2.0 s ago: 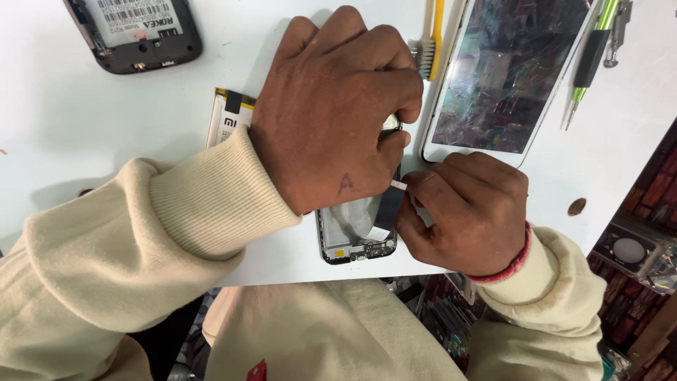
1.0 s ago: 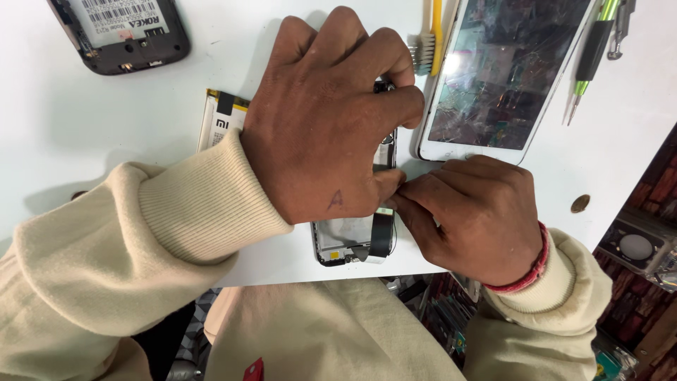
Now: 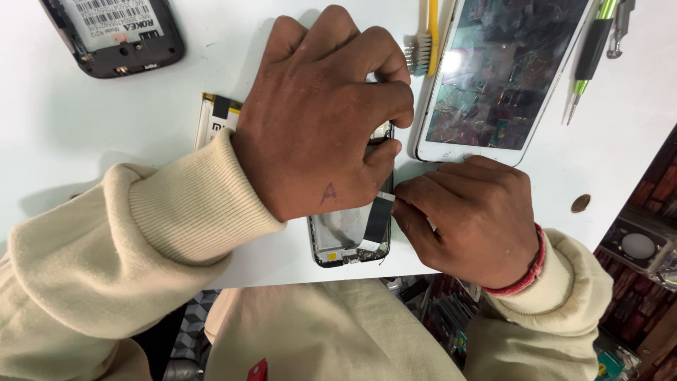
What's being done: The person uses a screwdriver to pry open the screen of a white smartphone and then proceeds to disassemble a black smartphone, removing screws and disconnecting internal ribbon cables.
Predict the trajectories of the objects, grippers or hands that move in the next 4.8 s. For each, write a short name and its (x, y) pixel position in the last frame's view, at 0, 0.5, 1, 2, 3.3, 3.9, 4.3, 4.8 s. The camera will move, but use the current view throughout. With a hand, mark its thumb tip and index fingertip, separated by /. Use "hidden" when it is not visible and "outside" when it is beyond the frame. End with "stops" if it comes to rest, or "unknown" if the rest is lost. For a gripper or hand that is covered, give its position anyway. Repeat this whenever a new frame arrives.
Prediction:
right hand: (397, 203)/(409, 204) (396, 205)/(410, 205) (390, 221)/(410, 212) (400, 212)/(403, 183) (404, 252)/(402, 237) (393, 244)/(400, 241) stops

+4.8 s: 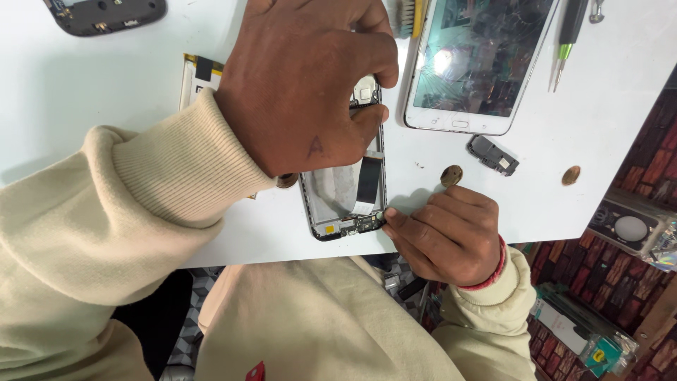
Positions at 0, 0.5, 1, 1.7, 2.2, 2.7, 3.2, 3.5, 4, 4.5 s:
right hand: (386, 221)/(392, 214) (385, 223)/(391, 219) (382, 222)/(391, 220) (381, 227)/(385, 220) (379, 226)/(385, 221) (403, 224)/(407, 227) (388, 226)/(386, 227) (393, 229)/(389, 227) (398, 233)/(393, 232) (396, 224)/(386, 226)

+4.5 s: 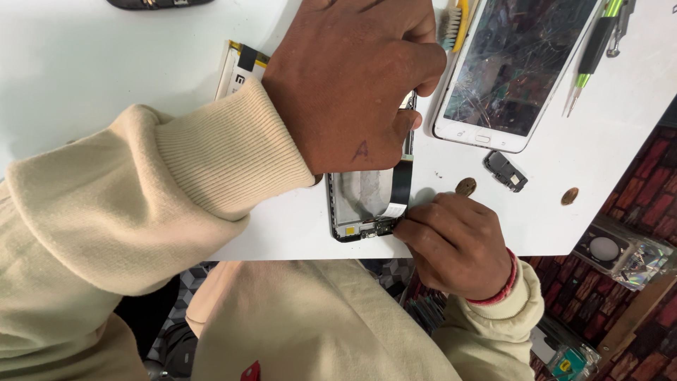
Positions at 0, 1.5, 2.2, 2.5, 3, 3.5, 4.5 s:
black ribbon cable: (401, 185) (401, 185) (389, 216) (386, 218) (387, 223) stops
left hand: (407, 115)/(414, 92) (400, 116)/(410, 94) (385, 183)/(384, 188) (382, 185)/(379, 194) (379, 194)/(369, 195) (382, 191)/(368, 196) (386, 193)/(370, 196)
right hand: (411, 224)/(403, 226) (407, 227)/(415, 230) (413, 216)/(423, 222) (415, 216)/(426, 224) (400, 219)/(412, 219) (397, 232)/(412, 223) (410, 230)/(416, 227)

